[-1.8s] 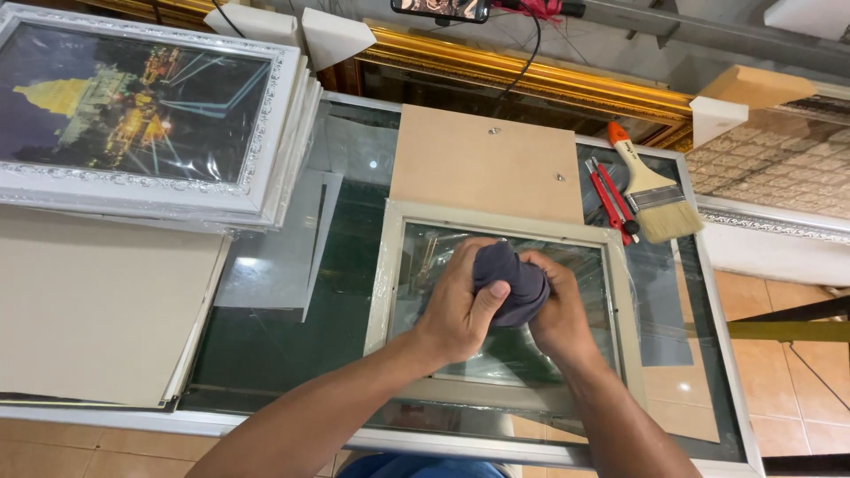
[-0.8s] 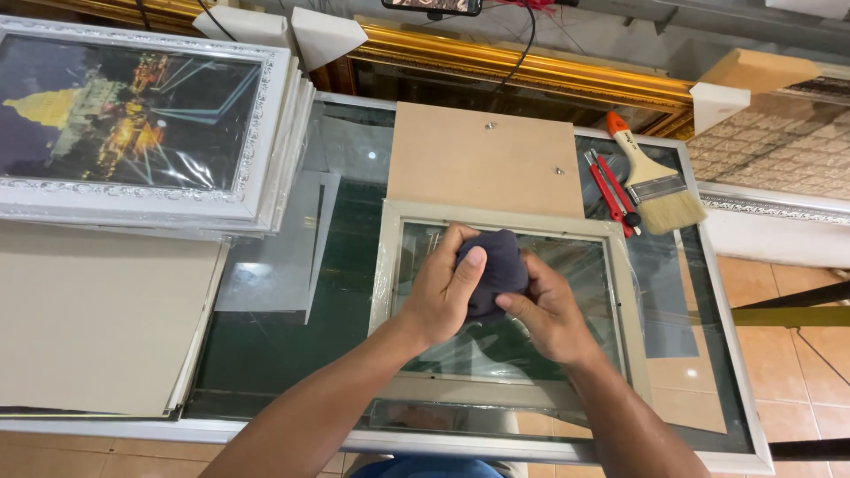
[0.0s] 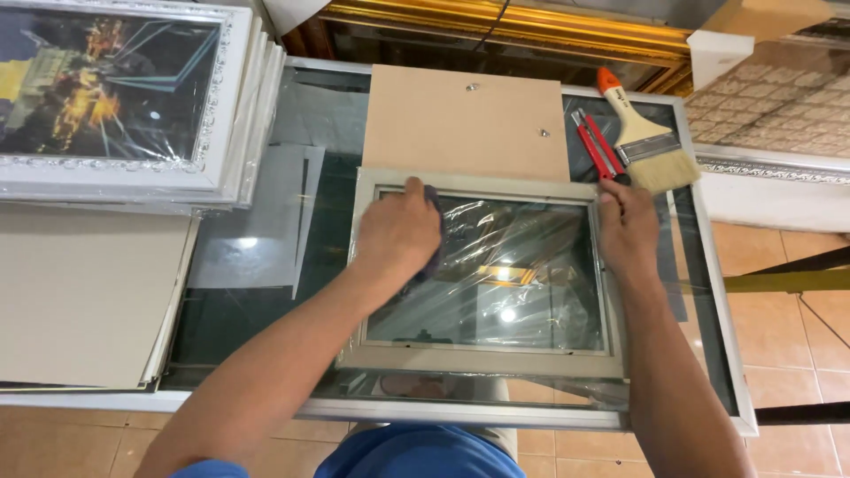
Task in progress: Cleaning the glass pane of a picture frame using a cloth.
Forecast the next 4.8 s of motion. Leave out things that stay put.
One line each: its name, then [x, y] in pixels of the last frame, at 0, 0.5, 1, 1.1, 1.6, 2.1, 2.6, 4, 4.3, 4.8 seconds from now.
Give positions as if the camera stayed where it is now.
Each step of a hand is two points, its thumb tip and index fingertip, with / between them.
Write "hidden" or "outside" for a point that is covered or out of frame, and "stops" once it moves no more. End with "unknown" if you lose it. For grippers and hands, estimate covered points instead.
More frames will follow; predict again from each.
dark navy cleaning cloth: [430, 235] [557, 246] [451, 243] [509, 258] [423, 260] [563, 291] [405, 278] [542, 298] [402, 274] [568, 280]
left hand: [424, 206]/[412, 198] [559, 214]/[549, 210] [450, 212]/[438, 186] [514, 223]/[506, 196] [423, 230]/[410, 227] [584, 247]/[575, 243] [397, 249]/[389, 246] [539, 269]/[536, 259] [391, 244]/[383, 242] [566, 238]/[561, 235]

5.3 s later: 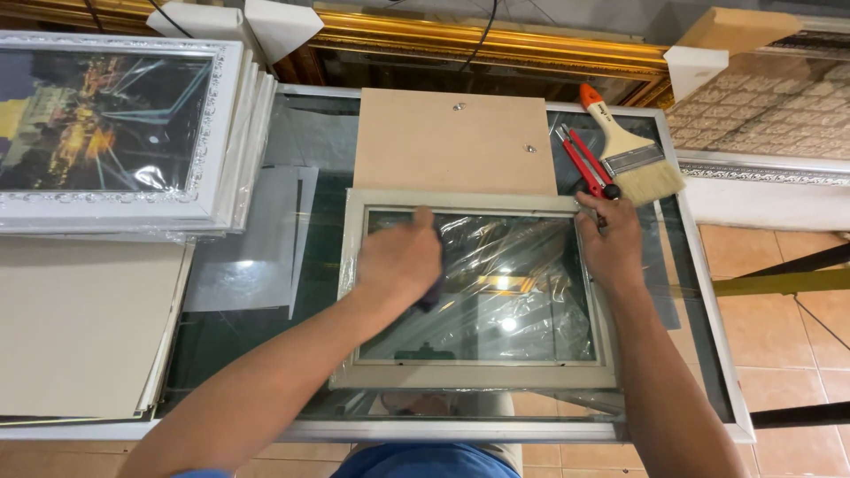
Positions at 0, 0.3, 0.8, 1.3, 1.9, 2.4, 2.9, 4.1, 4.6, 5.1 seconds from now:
dark navy cleaning cloth: [433, 272] [559, 279] [398, 257] [524, 258] [579, 223] [565, 307] [526, 245] [375, 222] [532, 328] [387, 282]
left hand: [420, 237]/[415, 230] [561, 238]/[556, 232] [392, 226]/[381, 225] [525, 225]/[514, 222] [570, 202]/[579, 202] [578, 292]/[566, 287] [521, 234]/[515, 208] [360, 192]/[360, 192] stops
right hand: [579, 218]/[578, 194] [579, 219]/[579, 193] [577, 219]/[579, 195] [585, 218]/[581, 193] [592, 222]/[580, 201] [588, 214]/[577, 194] [601, 212]/[604, 174] [384, 243]/[373, 205] [543, 356]/[520, 316] [397, 302]/[392, 266]

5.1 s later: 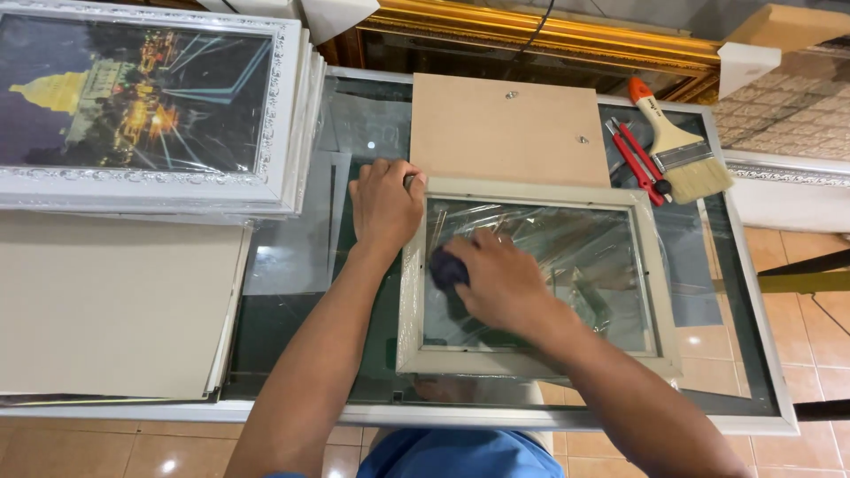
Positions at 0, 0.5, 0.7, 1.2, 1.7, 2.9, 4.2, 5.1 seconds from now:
dark navy cleaning cloth: [450, 268] [541, 317] [647, 332] [439, 286] [577, 234] [457, 222] [444, 308] [439, 277]
right hand: [460, 288]/[455, 253] [560, 342]/[539, 304] [659, 355]/[636, 322] [445, 306]/[442, 272] [575, 246]/[588, 227] [454, 236]/[468, 209] [449, 327]/[436, 298] [440, 299]/[442, 255]

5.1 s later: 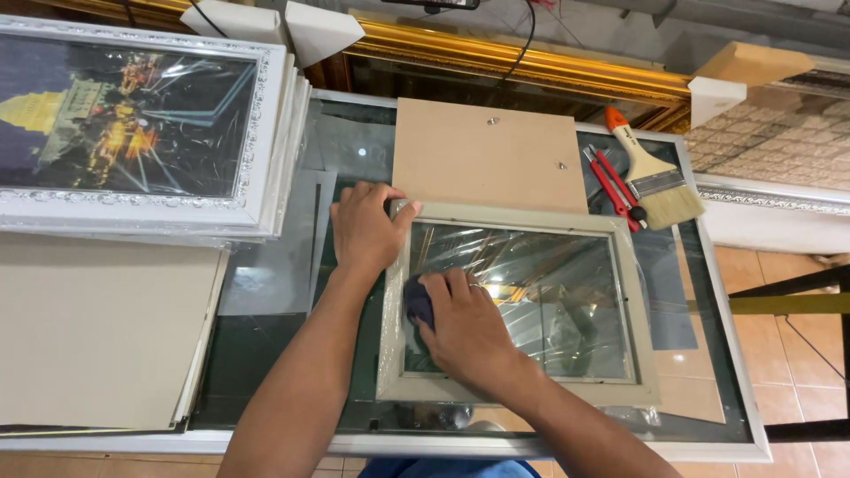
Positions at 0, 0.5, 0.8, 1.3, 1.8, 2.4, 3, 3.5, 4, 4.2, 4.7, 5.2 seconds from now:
dark navy cleaning cloth: [421, 301] [589, 295] [451, 295] [454, 245] [546, 265] [519, 252] [421, 243] [592, 260] [434, 275] [576, 276] [432, 238] [505, 361]
right hand: [421, 324]/[423, 280] [581, 308]/[591, 284] [452, 310]/[451, 281] [459, 255]/[460, 232] [544, 277]/[550, 257] [517, 263]/[521, 244] [426, 257]/[429, 230] [584, 270]/[601, 250] [435, 296]/[439, 256] [570, 293]/[584, 264] [436, 251]/[433, 221] [511, 383]/[492, 355]

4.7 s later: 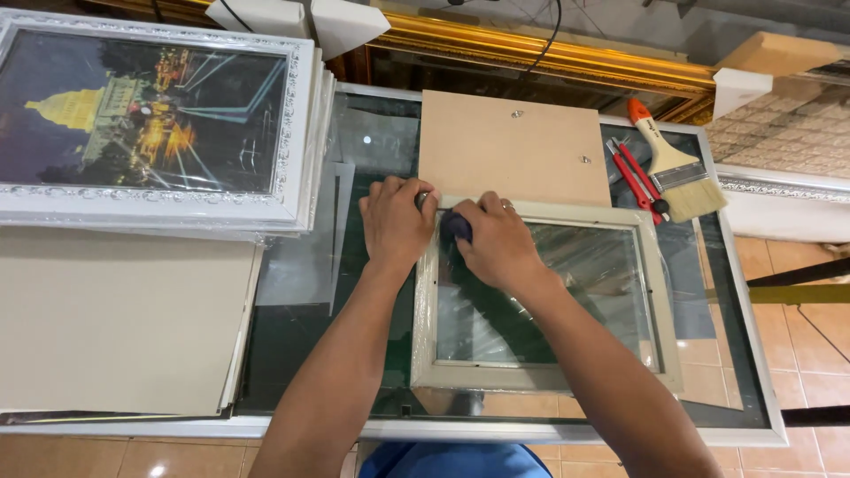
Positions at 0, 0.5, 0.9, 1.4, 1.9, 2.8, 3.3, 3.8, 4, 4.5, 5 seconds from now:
dark navy cleaning cloth: [458, 228] [532, 351] [560, 330] [621, 339] [460, 312] [571, 268] [439, 250] [567, 242] [456, 226] [549, 329] [458, 278]
right hand: [462, 242]/[459, 212] [538, 372]/[519, 344] [566, 354]/[550, 316] [619, 356]/[609, 332] [461, 330]/[458, 300] [566, 276]/[581, 257] [438, 266]/[449, 241] [563, 249]/[572, 233] [458, 236]/[456, 213] [545, 339]/[540, 315] [454, 294]/[462, 263]

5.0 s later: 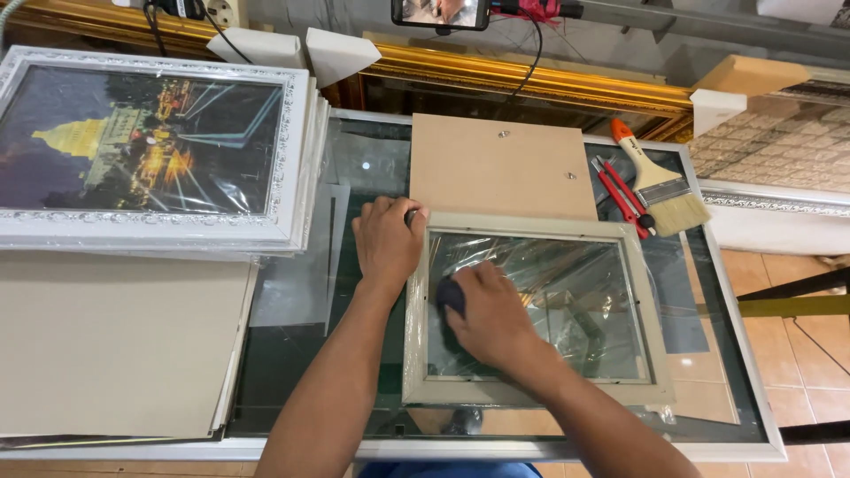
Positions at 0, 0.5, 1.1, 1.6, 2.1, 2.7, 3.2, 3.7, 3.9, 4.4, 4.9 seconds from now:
dark navy cleaning cloth: [452, 296] [590, 264] [531, 250] [612, 270] [437, 288] [521, 342] [459, 312] [594, 285] [478, 274] [452, 349] [583, 322]
right hand: [448, 313]/[456, 282] [579, 275]/[597, 262] [529, 263]/[528, 246] [610, 274]/[608, 259] [446, 300]/[443, 276] [521, 357]/[514, 328] [456, 328]/[458, 294] [582, 292]/[604, 273] [477, 291]/[480, 259] [459, 367]/[446, 339] [574, 339]/[591, 302]

